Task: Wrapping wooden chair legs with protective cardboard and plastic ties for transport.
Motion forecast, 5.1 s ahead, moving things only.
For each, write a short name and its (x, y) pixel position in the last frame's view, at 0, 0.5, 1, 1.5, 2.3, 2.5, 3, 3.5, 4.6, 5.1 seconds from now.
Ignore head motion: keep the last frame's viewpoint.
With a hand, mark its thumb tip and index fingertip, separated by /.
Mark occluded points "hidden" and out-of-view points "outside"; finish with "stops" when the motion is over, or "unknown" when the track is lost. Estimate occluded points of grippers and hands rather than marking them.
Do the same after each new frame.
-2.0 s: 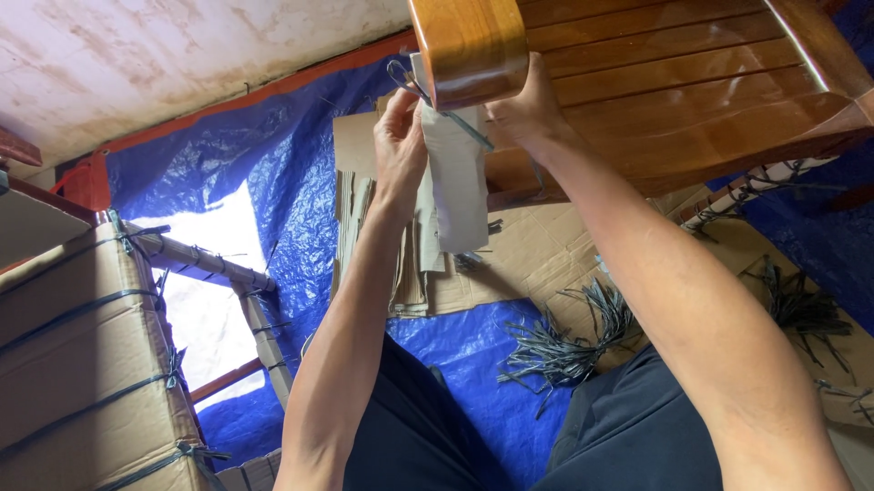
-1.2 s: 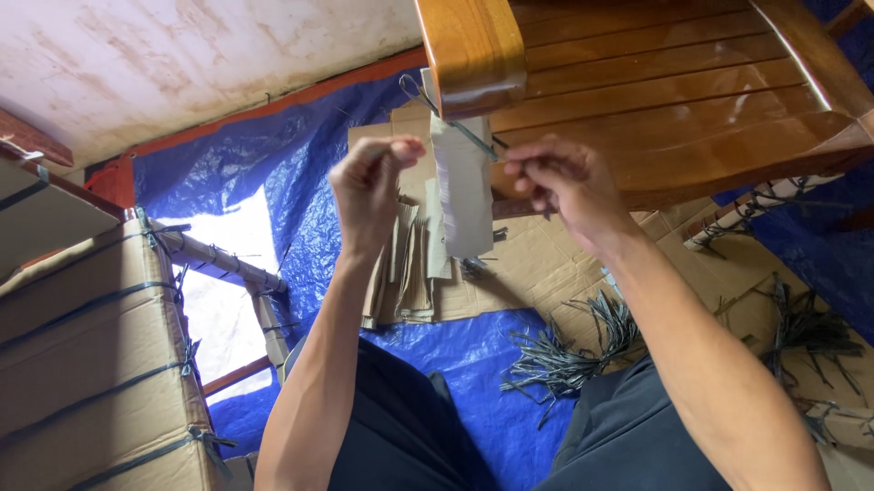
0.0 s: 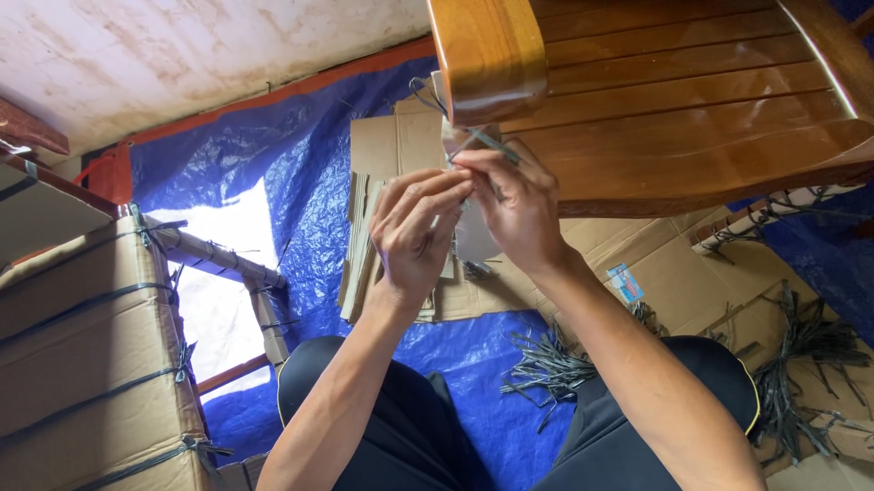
grey-green plastic tie: (457, 161) (445, 176) (454, 179) (467, 150) (474, 152) (474, 154) (474, 171) (460, 171) (466, 152) (466, 156)
left hand: (464, 197)/(466, 183) (432, 182)/(449, 157) (445, 162)/(454, 191) (404, 142)/(414, 140) (415, 132)/(423, 133) (414, 132)/(424, 135) (442, 187)/(444, 180) (468, 172)/(456, 138) (460, 167)/(458, 150) (452, 166)/(424, 136)
right hand: (464, 171)/(461, 154) (454, 190)/(447, 176) (462, 188)/(455, 172) (515, 161)/(502, 162) (496, 175)/(502, 161) (489, 172)/(495, 157) (477, 166)/(471, 152) (466, 174)/(460, 161) (472, 166)/(471, 146) (474, 163)/(476, 164)

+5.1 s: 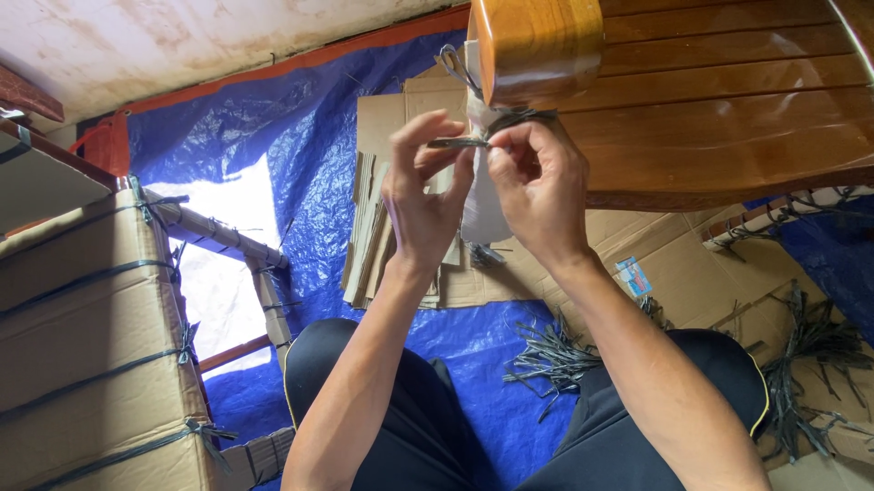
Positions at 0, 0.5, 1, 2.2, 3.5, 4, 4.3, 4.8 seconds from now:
left hand: (470, 152)/(443, 118) (482, 160)/(483, 138) (481, 154)/(480, 132) (484, 154)/(478, 138) (488, 155)/(479, 108) (494, 153)/(473, 103) (485, 152)/(485, 134) (481, 153)/(480, 136)
right hand: (493, 150)/(495, 151) (498, 149)/(499, 150) (489, 148)/(500, 142) (497, 140)/(501, 129) (499, 140)/(513, 137) (494, 147)/(515, 143) (501, 141)/(509, 138) (495, 150)/(497, 130)

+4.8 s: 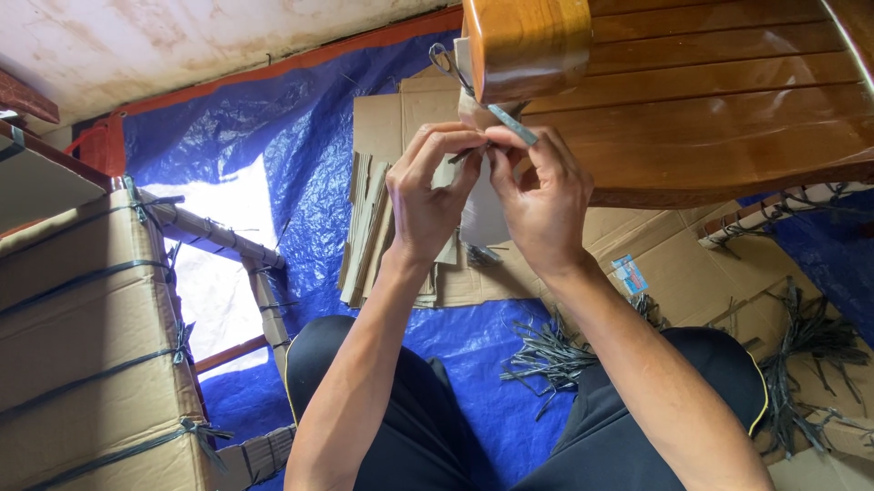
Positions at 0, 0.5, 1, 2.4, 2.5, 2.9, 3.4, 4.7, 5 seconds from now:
grey-green plastic tie: (485, 145) (488, 139) (485, 142) (501, 134) (496, 140) stops
left hand: (478, 152)/(477, 135) (479, 145)/(458, 135) (483, 154)/(475, 139) (441, 106)/(441, 88) (447, 93)/(451, 74) (463, 91)/(467, 82) (455, 95)/(459, 93) (440, 95)/(448, 104) (440, 95)/(447, 106)
right hand: (492, 148)/(493, 129) (492, 142)/(496, 142) (490, 143)/(483, 137) (519, 124)/(542, 106) (495, 128)/(531, 107) (485, 117)/(514, 103) (509, 113)/(527, 116) (533, 125)/(549, 128) (510, 128)/(529, 127)

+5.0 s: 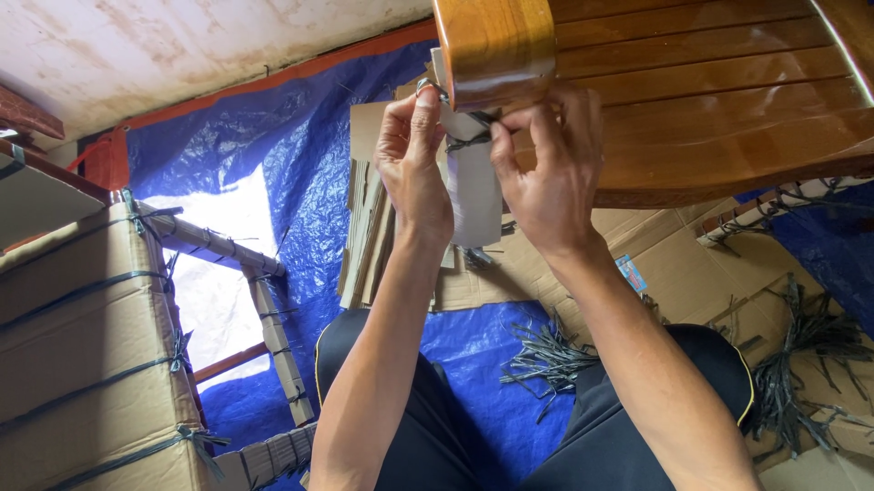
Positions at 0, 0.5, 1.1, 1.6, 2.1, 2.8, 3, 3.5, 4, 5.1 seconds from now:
varnished wooden armchair: (672, 74) (672, 74) (672, 74) (672, 74) (672, 74) (672, 74) (672, 74) (681, 57) (717, 59) (747, 78)
grey cardboard wrapping strip: (471, 170) (471, 170) (471, 170) (471, 170) (471, 170) (473, 170) (472, 170) (482, 173) (524, 178) (550, 199)
bundle of grey-green plastic ties: (560, 360) (560, 360) (560, 360) (560, 360) (560, 360) (560, 360) (560, 360) (560, 360) (560, 360) (580, 346)
left hand: (424, 99)/(432, 109) (422, 100)/(431, 107) (428, 104)/(436, 109) (429, 104)/(429, 99) (423, 107)/(424, 108) (486, 191)/(454, 152) (487, 185)/(457, 155) (494, 189)/(467, 156) (542, 200)/(501, 161) (592, 373)/(594, 365)
right hand: (495, 128)/(514, 126) (498, 128)/(515, 125) (477, 131)/(494, 122) (480, 135)/(496, 132) (484, 136)/(499, 132) (583, 179)/(612, 146) (619, 183)/(643, 169) (669, 166)/(701, 177) (710, 166)/(744, 173) (722, 296)/(723, 292)

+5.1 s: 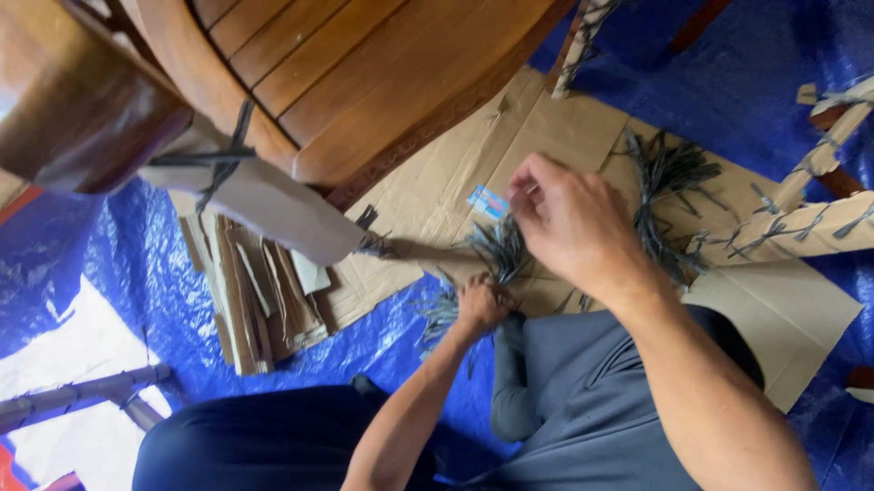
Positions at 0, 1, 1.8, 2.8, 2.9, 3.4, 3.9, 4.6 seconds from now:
bundle of grey-green plastic ties: (485, 280) (420, 213) (429, 229) (444, 243) (446, 245) (445, 292) (403, 340) (403, 340)
grey-green plastic tie: hidden hidden (461, 179) (532, 151) (543, 152) (589, 179) (293, 115) (278, 170)
left hand: (508, 297)/(507, 289) (434, 224)/(415, 192) (445, 244)/(421, 213) (447, 251)/(443, 218) (448, 254)/(446, 222) (450, 289)/(432, 236) (227, 179)/(246, 167) (196, 198)/(214, 186)
right hand: (517, 198)/(518, 192) (493, 152)/(497, 169) (451, 192)/(448, 186) (539, 125)/(523, 142) (566, 112)/(543, 128) (670, 46)/(640, 67) (293, 114)/(297, 122) (321, 162)/(305, 161)

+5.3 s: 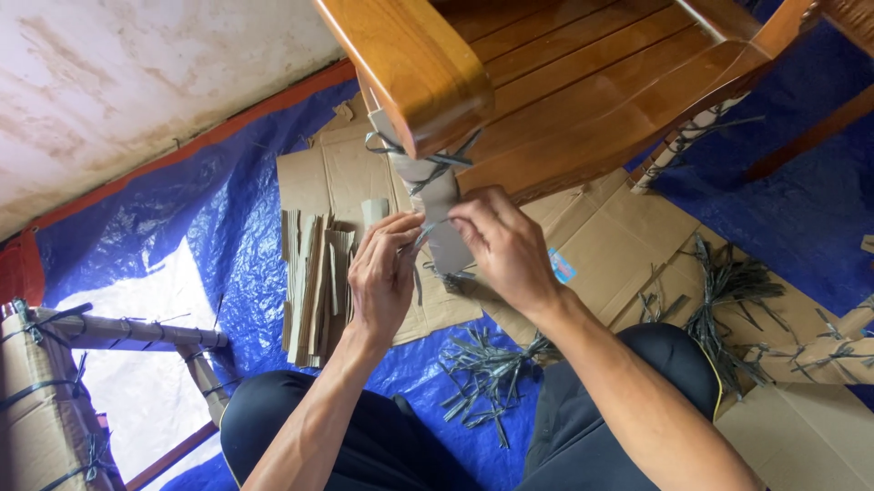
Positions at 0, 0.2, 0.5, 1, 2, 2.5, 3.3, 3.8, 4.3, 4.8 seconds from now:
grey-green plastic tie: (429, 229) (435, 234) (438, 245) (423, 237) (435, 225) (439, 209) (442, 198) (427, 206) (428, 227) (425, 228)
left hand: (417, 239)/(412, 237) (419, 239)/(416, 238) (432, 254)/(428, 251) (442, 263)/(443, 256) (430, 221)/(425, 234) (413, 218)/(420, 218) (375, 196)/(382, 196) (373, 201)/(380, 202) (417, 243)/(418, 239) (424, 240)/(428, 229)
right hand: (452, 223)/(456, 216) (449, 225)/(452, 214) (443, 234)/(449, 220) (443, 234)/(438, 220) (446, 231)/(442, 217) (468, 213)/(463, 210) (481, 198)/(462, 195) (447, 213)/(449, 205) (427, 213)/(434, 202) (438, 231)/(424, 214)

